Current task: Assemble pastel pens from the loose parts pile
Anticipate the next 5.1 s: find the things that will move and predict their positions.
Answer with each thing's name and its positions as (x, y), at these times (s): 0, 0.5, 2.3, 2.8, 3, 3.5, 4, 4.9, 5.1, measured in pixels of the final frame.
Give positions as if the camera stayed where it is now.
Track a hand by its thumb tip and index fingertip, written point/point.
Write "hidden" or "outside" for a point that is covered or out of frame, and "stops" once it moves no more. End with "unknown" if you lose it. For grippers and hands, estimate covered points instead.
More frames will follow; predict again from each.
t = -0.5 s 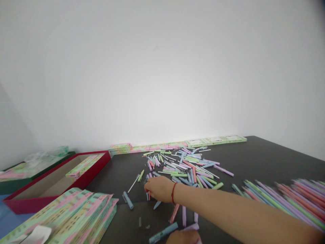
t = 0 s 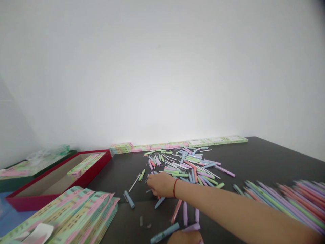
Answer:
blue pen barrel with clip: (129, 199) (129, 199) hidden hidden hidden hidden hidden outside (224, 241)
small pen clicker piece: (148, 182) (197, 220) (191, 205) (189, 206) (189, 203) (188, 203) (190, 202) (194, 202) (193, 196)
right hand: (153, 191)/(152, 189) (203, 229)/(202, 228) (197, 210)/(195, 209) (196, 209)/(194, 209) (195, 209)/(192, 206) (194, 207)/(190, 205) (194, 207)/(190, 205) (200, 207)/(199, 208) (199, 204)/(198, 205)

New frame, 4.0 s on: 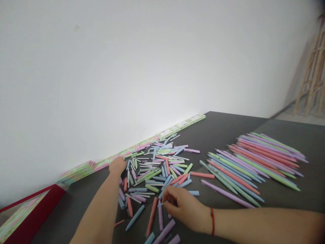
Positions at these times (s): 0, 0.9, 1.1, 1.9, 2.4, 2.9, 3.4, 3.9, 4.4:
blue pen barrel with clip: hidden outside outside outside outside outside outside (155, 229) (160, 225)
left hand: (126, 161)/(124, 159) (157, 204)/(158, 209) (150, 202)/(158, 194) (150, 201)/(160, 190) (150, 201)/(160, 188) (150, 202)/(160, 188) (156, 201)/(166, 189) (153, 195)/(165, 195) (168, 202)/(169, 215)
right hand: (168, 207)/(163, 207) (167, 210)/(165, 213) (167, 206)/(166, 208) (166, 204)/(167, 208) (169, 204)/(166, 208) (167, 204)/(166, 209) (164, 206)/(161, 203) (166, 188)/(166, 194) (171, 194)/(159, 192)

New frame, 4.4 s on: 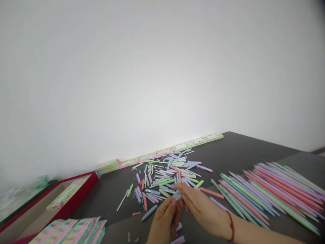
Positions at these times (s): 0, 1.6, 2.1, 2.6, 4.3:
blue pen barrel with clip: (173, 216) hidden hidden (178, 236) hidden
white ink refill: hidden hidden hidden (185, 218) (191, 230)
left hand: (180, 201)/(180, 213) (176, 213)/(183, 228) unknown
right hand: (183, 196)/(173, 192) (198, 171)/(200, 173) (185, 174)/(185, 171) (202, 224)/(201, 227) (194, 233)/(185, 223)

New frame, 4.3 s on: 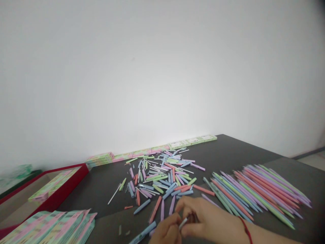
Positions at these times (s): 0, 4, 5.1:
white ink refill: (183, 223) (174, 211) hidden
blue tapered pen front section: hidden (179, 192) (176, 211)
right hand: (186, 226)/(178, 217) (178, 201)/(178, 202) (179, 212)/(177, 211)

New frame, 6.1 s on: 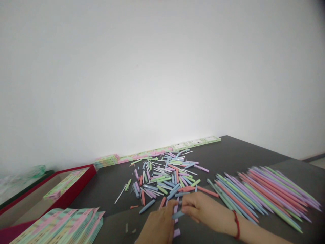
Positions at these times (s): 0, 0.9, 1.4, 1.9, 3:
blue pen barrel with clip: (172, 218) (171, 217) (158, 190) (150, 202) (181, 201)
blue tapered pen front section: (180, 214) (180, 216) (174, 205) (167, 222) (196, 220)
left hand: (170, 225)/(179, 207) (171, 225)/(179, 204) (146, 184)/(147, 177) (149, 190)/(150, 203) (141, 188)/(149, 181)
right hand: (184, 210)/(187, 219) (184, 221)/(183, 223) (176, 207)/(176, 222) (173, 231)/(173, 242) (206, 234)/(208, 238)

